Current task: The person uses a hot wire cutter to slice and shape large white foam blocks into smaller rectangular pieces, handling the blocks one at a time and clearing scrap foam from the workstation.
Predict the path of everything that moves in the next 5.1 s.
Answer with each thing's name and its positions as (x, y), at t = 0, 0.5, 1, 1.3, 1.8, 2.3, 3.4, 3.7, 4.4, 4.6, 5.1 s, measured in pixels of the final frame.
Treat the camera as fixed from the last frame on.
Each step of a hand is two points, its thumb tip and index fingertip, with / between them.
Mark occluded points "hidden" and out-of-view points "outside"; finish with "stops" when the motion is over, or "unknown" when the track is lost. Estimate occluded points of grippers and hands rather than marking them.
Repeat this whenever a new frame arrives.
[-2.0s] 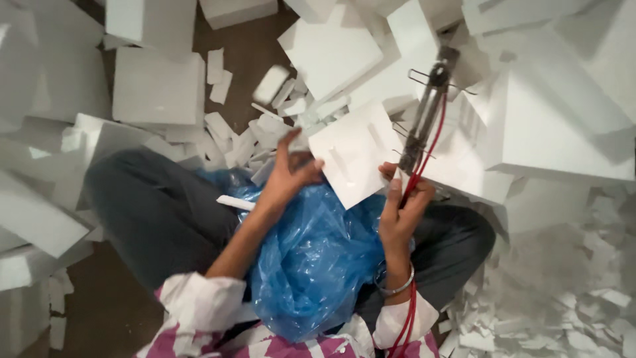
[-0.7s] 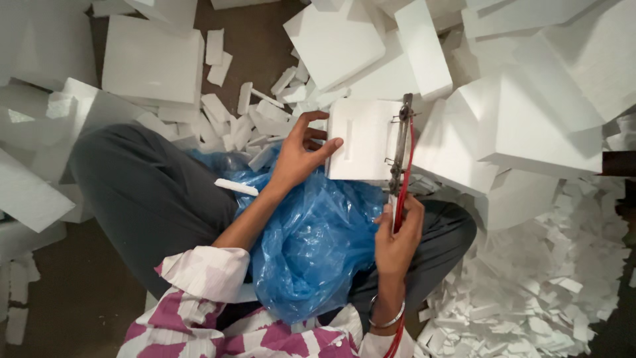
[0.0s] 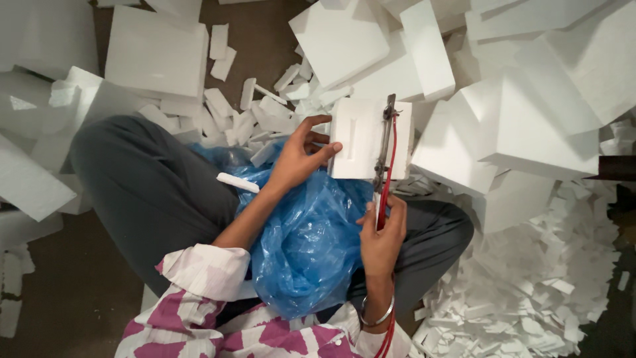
hot wire cutter with red cable: (385, 151) (368, 147) (355, 147) (378, 145) (451, 135) (438, 142) (424, 167) (417, 168) (394, 165) (384, 163) (363, 160)
square white foam block: (340, 40) (340, 40) (340, 40) (340, 40) (340, 40) (335, 32) (371, 151) stops
left hand: (338, 147)/(329, 118) (339, 146)/(329, 117) (340, 146)/(327, 119) (338, 145)/(326, 118) (107, 85)/(106, 41) (323, 42)/(297, 43) (351, 141)/(333, 124) (350, 141)/(332, 125) (341, 153)/(329, 113) stops
right hand: (370, 203)/(381, 196) (355, 203)/(369, 196) (347, 202)/(357, 194) (359, 209)/(372, 202) (417, 195)/(426, 194) (406, 189)/(416, 194) (402, 225)/(414, 219) (398, 226)/(410, 220) (376, 216)/(384, 214) (368, 215)/(377, 213) (348, 214)/(359, 210)

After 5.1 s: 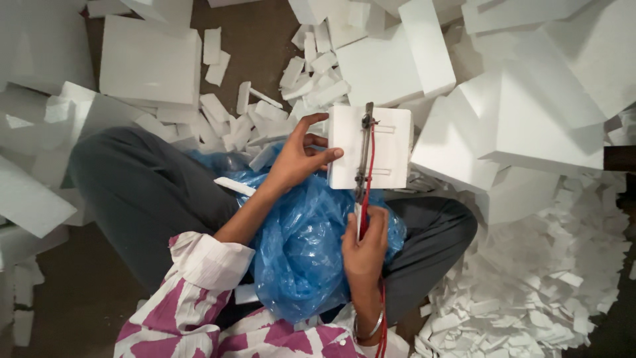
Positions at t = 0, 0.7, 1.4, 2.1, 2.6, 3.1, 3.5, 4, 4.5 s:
hot wire cutter with red cable: (364, 159) (425, 155) (441, 115) (485, 130) (410, 137) (399, 141) (389, 144) (369, 139) (352, 137)
square white foam block: (370, 148) (365, 148) (359, 141) (359, 128) (356, 128) (354, 128) (358, 129) stops
left hand: (340, 153)/(325, 115) (335, 146)/(327, 113) (334, 143)/(321, 107) (337, 138)/(313, 89) (338, 134)/(318, 92) (338, 133)/(318, 91) (331, 134)/(320, 92) (332, 139)/(320, 95) (334, 142)/(318, 96)
right hand: (350, 213)/(362, 209) (379, 217)/(394, 215) (400, 174)/(412, 170) (433, 194)/(448, 197) (389, 199)/(401, 194) (385, 202)/(396, 196) (377, 195)/(386, 190) (359, 193)/(368, 185) (346, 193)/(356, 187)

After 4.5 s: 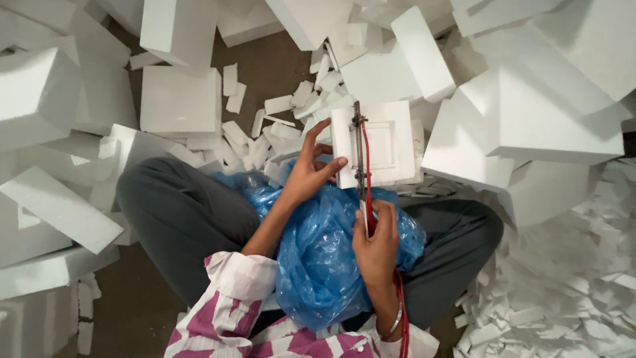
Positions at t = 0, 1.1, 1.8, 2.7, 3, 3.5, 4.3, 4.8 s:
hot wire cutter with red cable: (360, 156) hidden (408, 117) (452, 140) (469, 149) (429, 153) (406, 152) (404, 148)
square white foam block: (36, 99) (36, 99) (36, 99) (273, 92) (373, 142) (379, 145) (378, 144) (370, 142)
left hand: (344, 162)/(326, 120) (176, 238)/(162, 243) (351, 221)/(363, 198) (217, 134)/(167, 82) (353, 140)/(327, 104) (356, 151)/(333, 104) (359, 152)/(334, 105) (348, 149)/(333, 112)

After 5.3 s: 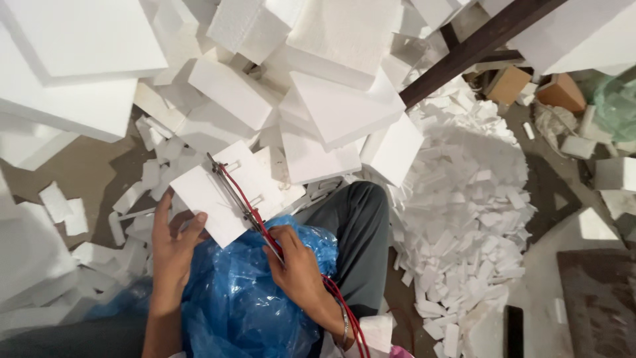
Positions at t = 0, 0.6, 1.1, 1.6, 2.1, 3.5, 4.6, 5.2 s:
hot wire cutter with red cable: (238, 196) (215, 207) (217, 204) (237, 139) (248, 141) (235, 200) (206, 222) (257, 153)
square white foam block: (225, 194) (218, 195) (219, 194) (206, 214) (202, 204) (202, 213) (200, 215) (87, 276)
left hand: (204, 217)/(173, 191) (197, 217)/(166, 190) (198, 217)/(168, 194) (186, 223)/(167, 194) (175, 214)/(159, 202) (185, 224)/(154, 195) (186, 227)/(152, 198) outside
right hand: (265, 247)/(272, 235) (247, 257)/(252, 245) (251, 259)/(255, 249) (257, 199)/(263, 192) (265, 204)/(272, 196) (260, 249)/(266, 236) (238, 272)/(243, 259) (275, 218)/(284, 211)

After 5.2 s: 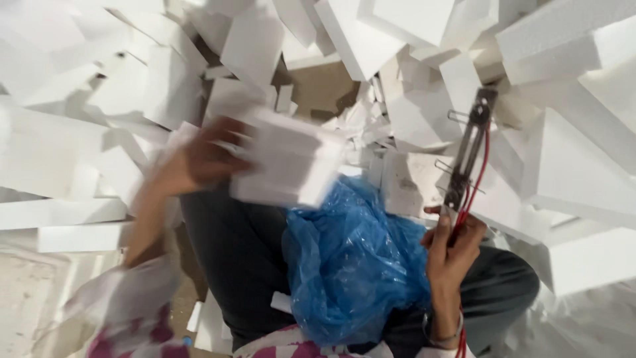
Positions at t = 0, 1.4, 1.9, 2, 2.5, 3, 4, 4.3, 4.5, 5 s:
hot wire cutter with red cable: (469, 151) (422, 154) (421, 149) (419, 153) (416, 146) (455, 170) (485, 153) (496, 168) (538, 175) (469, 147)
square white foam block: (586, 167) (586, 167) (586, 167) (586, 167) (533, 197) (381, 158) (323, 133) (346, 133) (406, 151) (350, 129)
left hand: (223, 165)/(221, 128) outside/(464, 356) (521, 257)/(500, 176) (530, 219)/(488, 150) (452, 212)/(430, 167) (349, 190)/(336, 167) (318, 182)/(298, 165) (324, 183)/(304, 158) (368, 192)/(351, 161) (321, 173)/(307, 156)
right hand: (442, 217)/(452, 217) (414, 219)/(424, 218) (411, 217)/(419, 215) (411, 215)/(419, 212) (402, 217)/(410, 210) (435, 231)/(442, 227) (458, 235)/(474, 231) (463, 244)/(478, 242) (484, 247)/(500, 245) (448, 210)/(458, 206)

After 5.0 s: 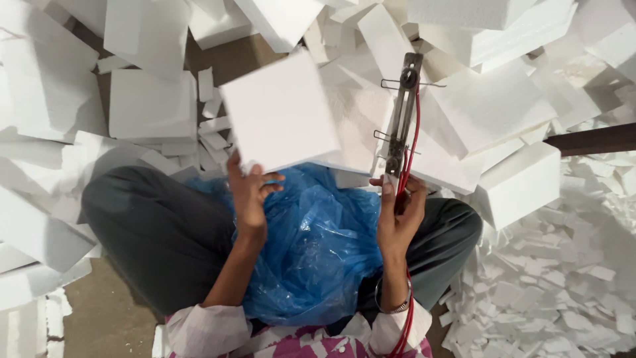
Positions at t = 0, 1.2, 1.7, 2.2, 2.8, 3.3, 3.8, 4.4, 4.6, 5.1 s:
hot wire cutter with red cable: (403, 117) (399, 141) (385, 140) (383, 141) (368, 141) (351, 140) (338, 141) (342, 140) (417, 137) (471, 146)
square white foam block: (280, 112) (348, 135) (344, 134) (342, 134) (345, 136) (345, 135) (343, 134) (343, 135) (340, 140) (337, 151)
left hand: (258, 164)/(240, 145) (327, 176)/(306, 150) (325, 176)/(302, 149) (325, 176)/(304, 150) (312, 173)/(305, 153) (313, 175)/(306, 153) (315, 176)/(306, 155) (314, 174)/(302, 152) (296, 160)/(293, 143) (304, 143)/(276, 100)
right hand: (391, 184)/(399, 178) (386, 211)/(397, 207) (375, 204)/(384, 202) (376, 206)/(386, 202) (360, 206)/(370, 202) (344, 208)/(355, 201) (333, 210)/(344, 205) (334, 216)/(344, 211) (373, 218)/(390, 211) (421, 218)/(439, 213)

